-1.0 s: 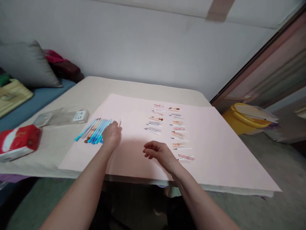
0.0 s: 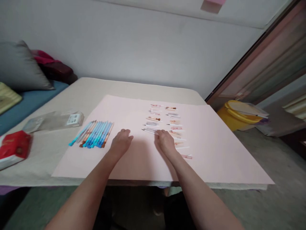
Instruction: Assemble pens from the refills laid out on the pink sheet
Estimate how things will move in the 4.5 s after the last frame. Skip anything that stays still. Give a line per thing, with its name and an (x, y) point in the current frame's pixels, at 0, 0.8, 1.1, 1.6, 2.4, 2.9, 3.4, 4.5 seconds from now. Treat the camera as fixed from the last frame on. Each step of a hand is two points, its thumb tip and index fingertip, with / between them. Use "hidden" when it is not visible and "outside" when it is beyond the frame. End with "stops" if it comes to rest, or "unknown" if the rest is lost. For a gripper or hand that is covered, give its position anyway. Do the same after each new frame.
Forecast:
pale lavender pen front barrel: (151, 130) (147, 131) (147, 132) (144, 135) (138, 136) (132, 133) (129, 132) (133, 135)
thin black-tipped pen refill: (150, 132) (147, 133) (147, 135) (145, 138) (141, 139) (142, 142) (139, 138) (139, 137)
right hand: (158, 135)/(157, 134) (152, 135)/(152, 133) (153, 136)/(150, 133) (150, 139)/(148, 136) (146, 143)/(144, 139) (149, 144)/(146, 143) (146, 141)/(142, 141) (147, 136)/(147, 136)

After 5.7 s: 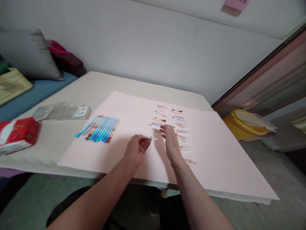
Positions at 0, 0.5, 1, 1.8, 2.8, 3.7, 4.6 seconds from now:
pale lavender pen front barrel: (143, 137) (134, 132) (133, 130) (131, 130) (136, 129) stops
thin black-tipped pen refill: (151, 138) (143, 133) (142, 131) (140, 131) hidden hidden hidden
pale lavender pen rear barrel: (157, 130) (154, 132) (152, 132) (151, 133) (149, 134) (149, 134) (146, 135)
left hand: (143, 135)/(141, 136) (135, 132)/(133, 132) (131, 128)/(128, 130) (134, 128)/(130, 130) (139, 128)/(136, 130) (137, 128)/(135, 129) (137, 129)/(135, 126)
right hand: (167, 128)/(162, 127) (160, 134)/(158, 133) (159, 134)/(156, 133) (159, 135)/(157, 136) (156, 136)/(155, 137) (152, 137)/(151, 134) (152, 135)/(151, 144)

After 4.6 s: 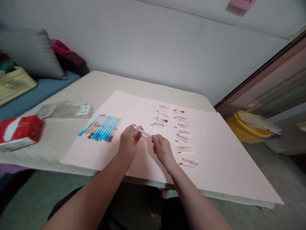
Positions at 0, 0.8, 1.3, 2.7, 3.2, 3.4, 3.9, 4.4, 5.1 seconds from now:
left hand: (139, 128)/(137, 126) (140, 128)/(139, 130) (141, 128)/(142, 126) (133, 123)/(134, 123) (133, 122)/(134, 122) (133, 121)/(134, 122) (134, 122)/(134, 123) stops
right hand: (154, 135)/(153, 144) (152, 136)/(152, 144) (153, 136)/(151, 145) (152, 137)/(149, 145) (152, 137)/(147, 143) (153, 136)/(148, 142) (150, 137)/(145, 140) (150, 139)/(148, 144) (149, 140)/(148, 146)

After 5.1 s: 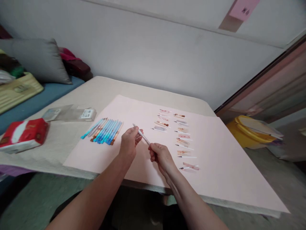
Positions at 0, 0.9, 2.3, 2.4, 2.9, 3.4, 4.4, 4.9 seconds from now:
pale lavender pen front barrel: (138, 130) (137, 130) (137, 132) (137, 131) (137, 130) (142, 130) (125, 126) (125, 127)
pale lavender pen rear barrel: (147, 141) (146, 141) (149, 141) (149, 141) (148, 142) (146, 142) (128, 138) (119, 137)
left hand: (138, 127)/(139, 129) (140, 128)/(140, 131) (138, 129)/(138, 129) (138, 129)/(139, 130) (139, 128)/(140, 128) (149, 137)/(148, 136) (122, 135)/(123, 136) (140, 138)/(142, 138)
right hand: (151, 144)/(150, 150) (150, 145)/(149, 150) (156, 144)/(151, 139) (156, 144)/(151, 139) (154, 144)/(150, 141) (149, 147)/(147, 146) (169, 136)/(167, 135) (165, 136)/(164, 128)

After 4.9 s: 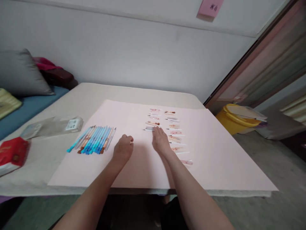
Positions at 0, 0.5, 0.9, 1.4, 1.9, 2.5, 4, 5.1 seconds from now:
pale blue-grey pen front barrel: (150, 129) (149, 131) (147, 131) (142, 136) (136, 140) (135, 142) (127, 137) (132, 143)
thin black-tipped pen refill: (149, 130) (148, 133) (146, 134) (141, 138) (136, 141) (136, 141) (135, 139) (137, 144)
left hand: (131, 142)/(133, 142) (142, 147)/(141, 146) (140, 146)/(139, 144) (137, 144)/(137, 143) (133, 144)/(133, 143) (134, 142)/(133, 141) (128, 134)/(127, 135) (132, 141)/(130, 141)
right hand: (156, 136)/(155, 128) (154, 136)/(155, 134) (152, 136)/(151, 135) (148, 139)/(147, 139) (143, 143)/(141, 140) (140, 145)/(139, 143) (141, 141)/(137, 142) (140, 135)/(138, 133)

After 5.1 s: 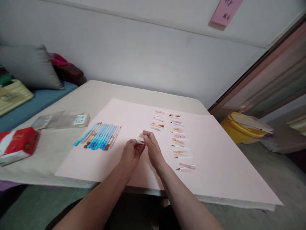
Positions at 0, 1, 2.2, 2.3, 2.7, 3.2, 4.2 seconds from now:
pale blue-grey pen front barrel: (138, 142) (122, 134) (127, 133) stops
thin black-tipped pen refill: (143, 143) (130, 135) (134, 135) hidden hidden hidden hidden
pale blue-grey pen rear barrel: (156, 129) (145, 133) (140, 136) (140, 136) (140, 136) (139, 138) (137, 142)
left hand: (138, 140)/(136, 140) (123, 133)/(122, 132) (128, 131)/(126, 132) (128, 130)/(126, 131) (129, 130)/(127, 131) (129, 128)/(128, 129) (129, 129)/(128, 128)
right hand: (147, 135)/(144, 133) (151, 136)/(149, 135) (145, 138)/(143, 139) (145, 138)/(143, 139) (146, 137)/(145, 143) (144, 140)/(143, 146) (141, 144)/(138, 147)

